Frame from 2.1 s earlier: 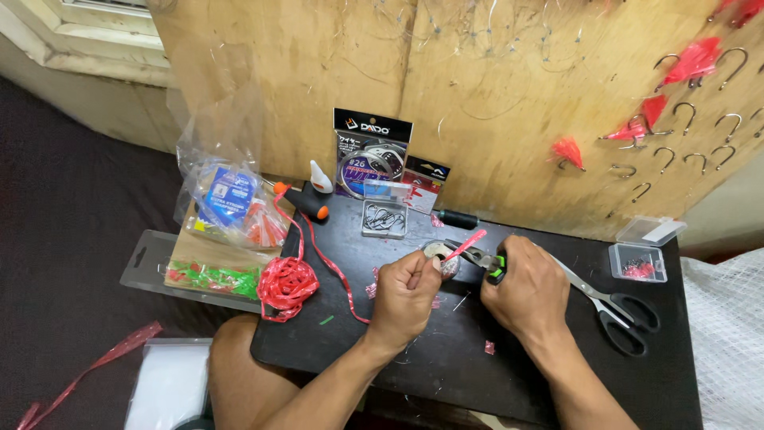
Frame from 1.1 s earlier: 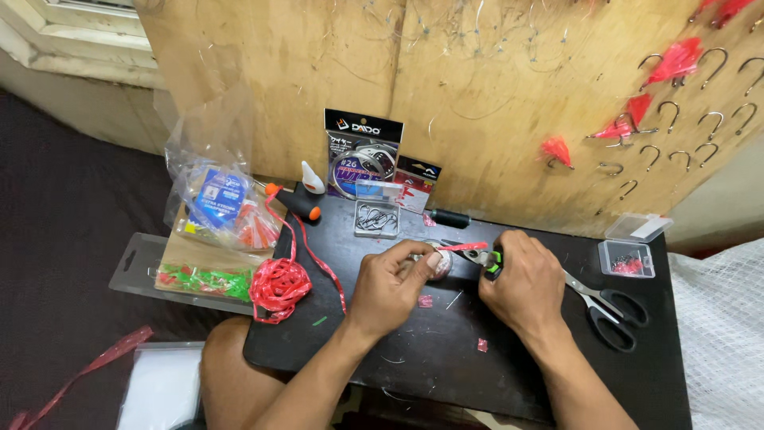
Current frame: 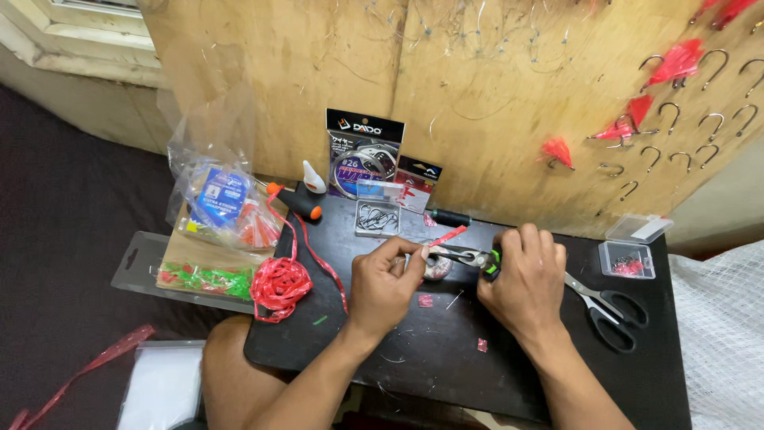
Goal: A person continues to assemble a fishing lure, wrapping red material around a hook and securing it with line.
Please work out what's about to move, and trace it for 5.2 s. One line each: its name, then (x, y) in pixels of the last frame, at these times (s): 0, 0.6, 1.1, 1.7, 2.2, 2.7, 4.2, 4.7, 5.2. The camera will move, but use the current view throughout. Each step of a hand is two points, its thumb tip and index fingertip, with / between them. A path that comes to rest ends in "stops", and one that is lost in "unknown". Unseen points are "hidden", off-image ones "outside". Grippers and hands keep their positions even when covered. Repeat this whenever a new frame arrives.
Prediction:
red ribbon fishing lure: (444, 238) (444, 242) (429, 265) (432, 262) (457, 241) (448, 234) (459, 238) (457, 246) (451, 250)
left hand: (424, 256)/(426, 261) (425, 258)/(427, 261) (417, 258)/(393, 286) (417, 257)/(392, 280) (436, 271)/(435, 271) (431, 262)/(430, 262) (428, 251)/(413, 281) (428, 247)/(431, 237) (428, 255)/(428, 256)
right hand: (494, 267)/(501, 247) (494, 268)/(500, 253) (473, 275)/(491, 263) (488, 270)/(501, 259) (494, 265)/(508, 254) (504, 266)/(514, 243) (490, 258)/(505, 251) (484, 260)/(501, 252) (492, 259)/(501, 253)

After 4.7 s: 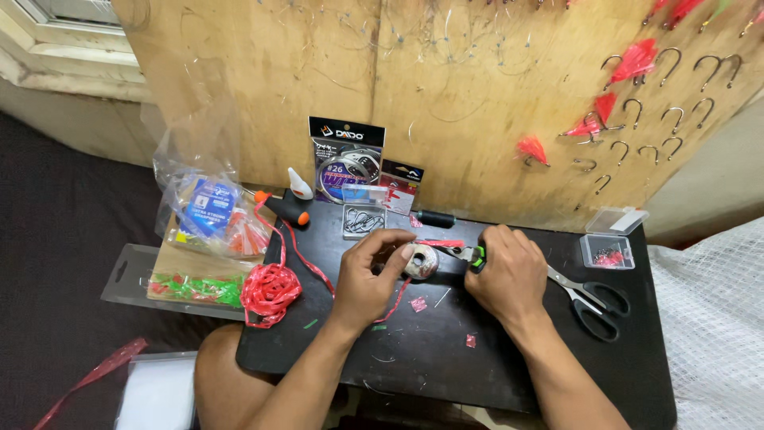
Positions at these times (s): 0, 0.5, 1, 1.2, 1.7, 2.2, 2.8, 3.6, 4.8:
red ribbon fishing lure: (439, 244) (435, 249) (400, 211) (398, 209) (388, 212) (413, 217) (436, 227) (426, 220) (422, 218)
green and black pliers: (472, 254) (465, 260) (468, 255) (472, 256) (474, 257) (473, 263) (462, 269) stops
black-handled scissors: (579, 295) (579, 295) (579, 295) (579, 295) (579, 295) (579, 295) (557, 275) (584, 294) (481, 264)
left hand: (411, 246)/(415, 236) (412, 254)/(413, 255) (385, 231)/(390, 230) (382, 234)/(391, 232) (369, 229)/(381, 233) (406, 242)/(410, 238) (415, 247)/(421, 248) (408, 245)/(417, 249) (412, 248)/(416, 254)
right hand: (471, 258)/(486, 249) (478, 256)/(486, 250) (471, 272)/(483, 242) (472, 272)/(486, 245) (476, 274)/(488, 245) (467, 277)/(482, 246) (532, 277)/(552, 259) (599, 328)/(600, 286) (507, 288)/(498, 254)

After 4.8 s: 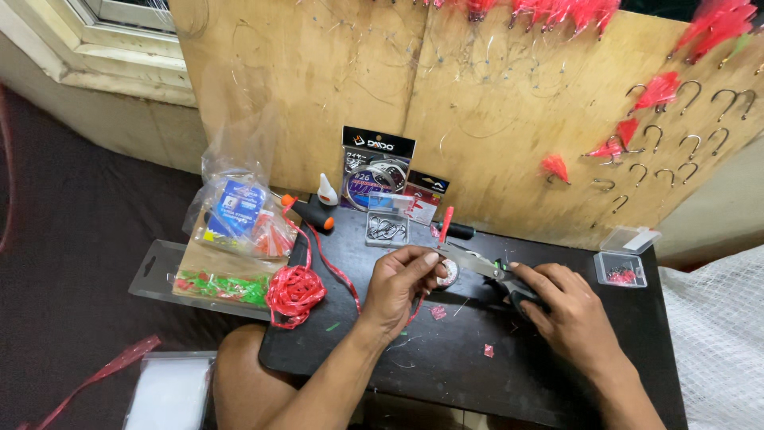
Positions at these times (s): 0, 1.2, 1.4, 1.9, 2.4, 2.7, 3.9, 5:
red ribbon fishing lure: (445, 227) (445, 230) (443, 229) (428, 220) (406, 206) (419, 212) (462, 242) (459, 236)
black-handled scissors: (499, 275) (503, 289) (533, 272) (568, 278) (554, 280) (565, 265) stops
left hand: (435, 256)/(438, 262) (439, 257)/(445, 261) (437, 256)/(442, 259) (422, 246)/(425, 249) (402, 234)/(405, 236) (414, 237)/(414, 235) (451, 266)/(448, 264) (452, 260)/(451, 253)
right hand: (523, 300)/(516, 266) (518, 315)/(509, 284) (547, 304)/(542, 269) (582, 302)/(598, 296) (573, 301)/(586, 294) (487, 304)/(484, 289) (465, 282)/(477, 281) (461, 270)/(459, 266)

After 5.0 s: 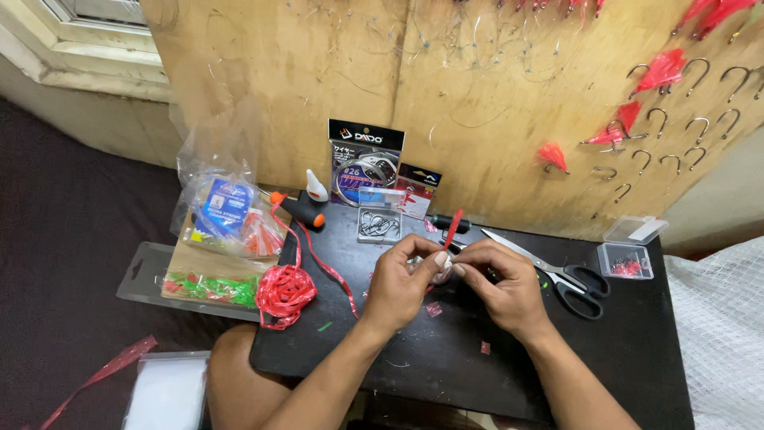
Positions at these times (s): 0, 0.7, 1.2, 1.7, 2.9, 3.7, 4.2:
red ribbon fishing lure: (452, 231) (495, 179) (505, 210) (497, 214) (498, 222) (506, 228) (497, 213)
thin metal needle: hidden (500, 201) (506, 218) (498, 229) hidden hidden hidden
left hand: (445, 255)/(445, 248) (479, 209)/(476, 205) (484, 229)/(482, 227) (482, 237)/(471, 244) (479, 245)/(470, 250) (488, 251)/(477, 257) (481, 236)/(473, 244)
right hand: (454, 266)/(452, 262) (512, 210)/(517, 207) (512, 231)/(515, 228) (497, 244)/(501, 240) (498, 241)/(503, 237) (565, 204)/(568, 208) (501, 242)/(501, 238)

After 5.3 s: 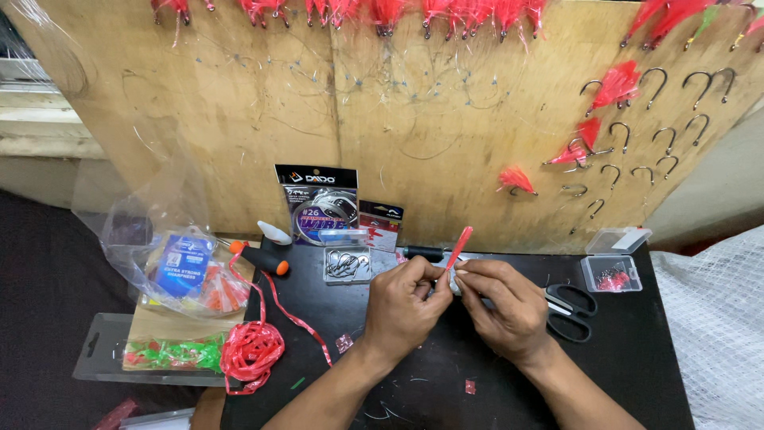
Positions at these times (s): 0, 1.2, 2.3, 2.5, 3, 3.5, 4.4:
red ribbon fishing lure: (458, 247) (473, 258) (462, 248) (463, 250) (464, 249) (460, 247) (472, 258)
right hand: (461, 280)/(461, 276) (529, 231)/(532, 234) (461, 281)/(462, 279) (460, 280)/(463, 279) (460, 280)/(462, 280) (459, 282)/(459, 279) (481, 266)/(483, 263)

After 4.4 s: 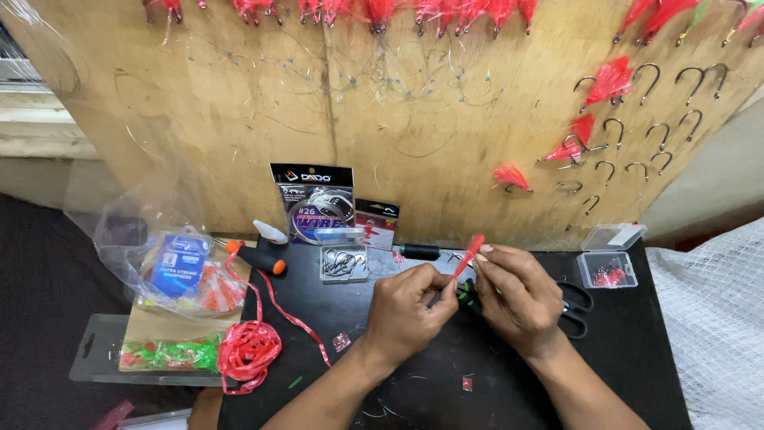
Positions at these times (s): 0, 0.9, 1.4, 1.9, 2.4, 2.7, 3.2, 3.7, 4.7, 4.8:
red ribbon fishing lure: (468, 256) (458, 244) (460, 247) (460, 247) (456, 248) (461, 251) (467, 255) (464, 243) (458, 245) (458, 245)
left hand: (449, 283)/(443, 292) (442, 270)/(434, 279) (444, 272)/(435, 283) (443, 272)/(434, 283) (441, 271)/(435, 282) (444, 276)/(439, 284) (449, 280)/(441, 290) (448, 272)/(442, 279) stops
right hand: (478, 264)/(479, 261) (468, 280)/(467, 272) (460, 277)/(460, 273) (459, 278)/(459, 275) (456, 279)/(456, 274) (458, 273)/(458, 271) (477, 261)/(477, 258) (503, 245)/(506, 249) (463, 278)/(461, 274) (462, 279)/(460, 272)

